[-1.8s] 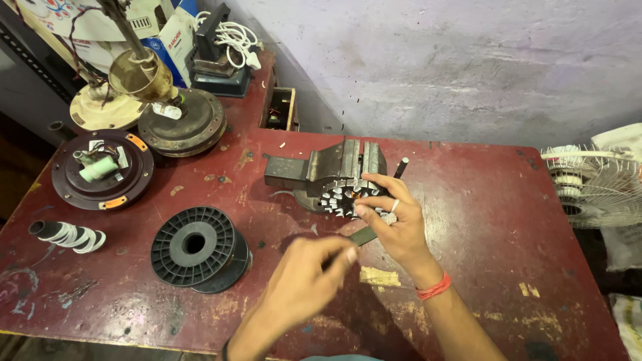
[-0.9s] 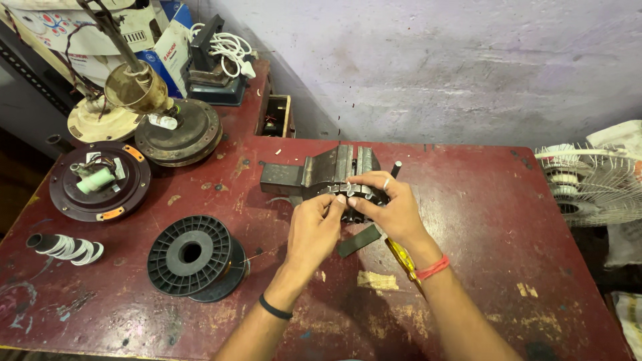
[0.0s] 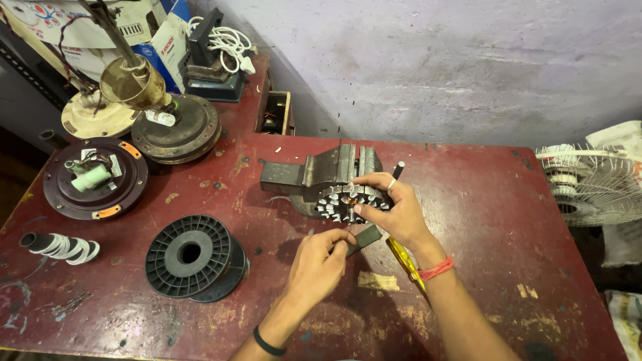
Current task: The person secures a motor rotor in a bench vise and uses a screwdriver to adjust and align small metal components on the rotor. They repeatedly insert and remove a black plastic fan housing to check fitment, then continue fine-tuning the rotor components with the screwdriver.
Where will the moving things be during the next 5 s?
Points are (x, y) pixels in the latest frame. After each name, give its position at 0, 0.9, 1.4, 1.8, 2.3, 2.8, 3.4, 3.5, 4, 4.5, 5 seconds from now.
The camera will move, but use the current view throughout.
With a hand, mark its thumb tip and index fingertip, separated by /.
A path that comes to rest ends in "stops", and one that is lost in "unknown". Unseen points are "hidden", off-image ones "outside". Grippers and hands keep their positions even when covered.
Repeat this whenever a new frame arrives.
black spool of copper wire: (196, 259) (196, 259) (227, 269) (252, 262) (247, 243) (212, 241) (194, 252) (197, 252) stops
thin copper wire: (350, 226) hidden hidden hidden hidden hidden hidden hidden hidden (356, 234) (343, 197)
left hand: (341, 242)/(353, 244) (270, 276)/(271, 238) (225, 284)/(212, 225) (226, 284)/(228, 224) (232, 254)/(206, 213) (183, 246)/(174, 225) (214, 256)/(181, 220) (234, 260)/(201, 220) (335, 232)/(331, 219) (349, 260)/(356, 257) (340, 193)/(332, 186)
right hand: (357, 210)/(356, 184) (368, 243)/(372, 230) (283, 318)/(266, 275) (300, 289)/(297, 236) (292, 284)/(287, 241) (321, 289)/(312, 285) (340, 347)/(343, 346) outside outside (362, 235)/(360, 211) (356, 205)/(361, 196)

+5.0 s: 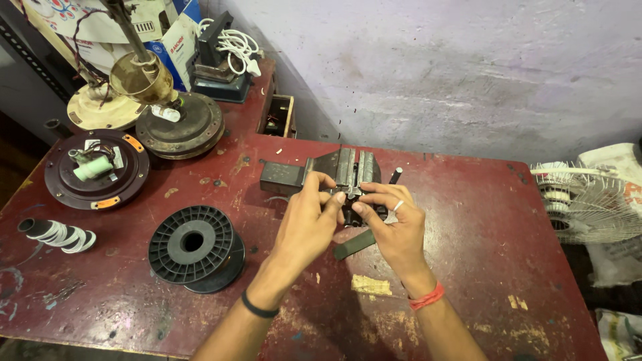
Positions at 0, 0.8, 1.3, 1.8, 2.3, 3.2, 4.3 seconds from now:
thin copper wire: (343, 199) (342, 196) (342, 211) (344, 224) (341, 259) (340, 199) (344, 227)
left hand: (340, 194)/(333, 188) (339, 197)/(333, 186) (339, 213)/(334, 206) (332, 235)/(340, 232) (329, 291)/(336, 286) (336, 191)/(343, 207) (333, 235)/(342, 234)
right hand: (355, 207)/(361, 199) (352, 207)/(353, 182) (353, 213)/(354, 191) (354, 210)/(354, 182) (353, 212)/(359, 193) (355, 205)/(364, 191) (350, 215)/(352, 195)

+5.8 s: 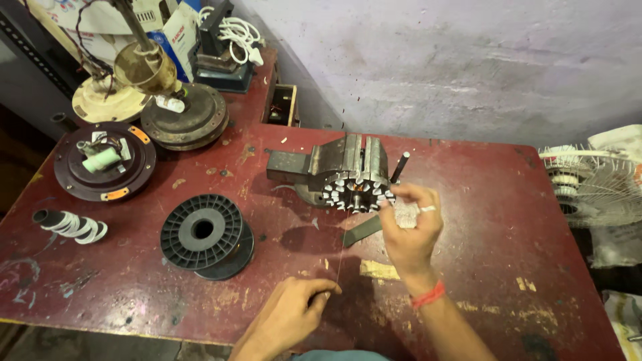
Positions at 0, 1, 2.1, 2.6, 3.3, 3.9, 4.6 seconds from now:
yellow-handled screwdriver: (412, 269) (412, 269) (412, 269) (409, 268) (443, 197) (408, 174) (372, 124)
thin copper wire: (341, 256) (361, 254) hidden hidden hidden hidden hidden
left hand: (323, 298)/(335, 290) (358, 257)/(365, 255) (319, 284)/(325, 284) (315, 224)/(305, 172) (349, 200)/(351, 170) (348, 182)/(351, 170) (347, 189)/(354, 167)
right hand: (382, 200)/(392, 191) (372, 257)/(362, 245) (413, 258)/(423, 233) (410, 269)/(412, 264) (402, 200)/(418, 178) (377, 183)/(385, 160) (362, 143)/(365, 136)

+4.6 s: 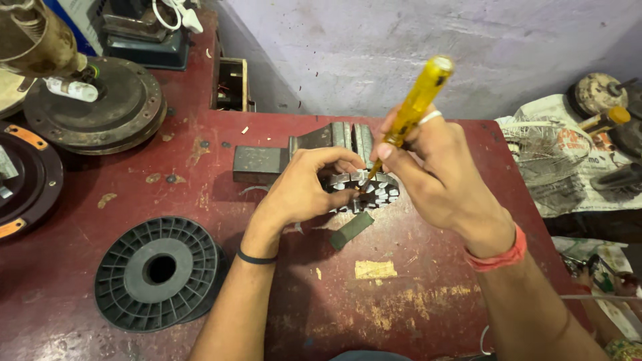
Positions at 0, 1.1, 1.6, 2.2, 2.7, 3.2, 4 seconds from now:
yellow-handled screwdriver: (404, 120) (442, 241) (447, 261) stops
metal vise handle: (391, 161) (391, 161) (391, 161) (394, 159) (391, 160) (389, 173) (405, 156)
left hand: (355, 197)/(362, 168) (371, 191)/(371, 172) (333, 180)/(334, 145) (337, 137)/(336, 119) (367, 128)/(339, 133) (367, 131)/(350, 134) (368, 133)/(351, 135)
right hand: (386, 144)/(387, 134) (424, 248)/(429, 239) (423, 220)/(426, 201) (402, 139)/(401, 131) (407, 123)/(406, 144) (410, 133)/(409, 159) (400, 169)/(422, 134)

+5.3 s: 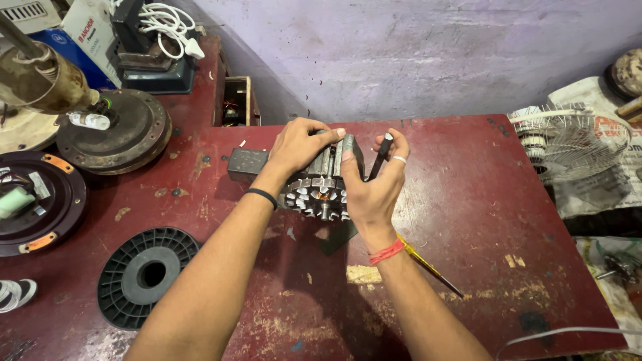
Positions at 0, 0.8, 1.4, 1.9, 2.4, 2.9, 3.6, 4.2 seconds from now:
round slotted motor rotor: (322, 199) (322, 199) (322, 199) (322, 199) (322, 199) (339, 203) stops
metal vise handle: (380, 158) (379, 159) (383, 173) (377, 172) (372, 177) (377, 176) (372, 195) (374, 215)
left hand: (342, 133)/(331, 139) (341, 132)/(329, 138) (337, 126)/(326, 131) (334, 128)/(323, 131) (307, 185)/(304, 160) (319, 194)/(316, 182) (320, 192)/(314, 185) (319, 188)/(315, 188)
right hand: (348, 155)/(388, 131) (350, 154)/(385, 129) (372, 161)/(380, 164) (388, 159)/(380, 171) (387, 165)/(371, 177) (387, 164)/(371, 182) (383, 207)/(371, 186) (368, 250)/(379, 201)

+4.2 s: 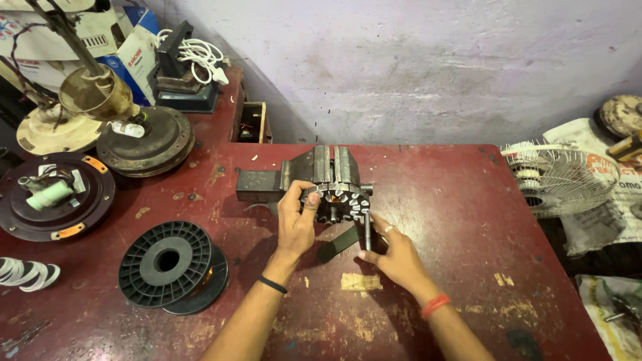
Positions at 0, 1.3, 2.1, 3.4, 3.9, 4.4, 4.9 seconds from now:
round slotted motor rotor: (336, 204) (324, 242) (296, 288) (294, 281) stops
metal vise handle: (367, 227) (365, 173) (363, 165) (365, 189) (364, 168) (366, 205) (364, 211)
left hand: (318, 191)/(315, 193) (310, 226)/(307, 223) (291, 245)/(286, 246) (333, 191)/(333, 138) (332, 192)/(331, 139) (333, 194)/(332, 143) (322, 200)/(327, 133)
right hand: (360, 256)/(372, 213) (365, 207)/(365, 184) (376, 131)/(372, 133) (363, 227)/(381, 178) (376, 140)/(363, 148) (353, 244)/(352, 245) (369, 191)/(370, 170)

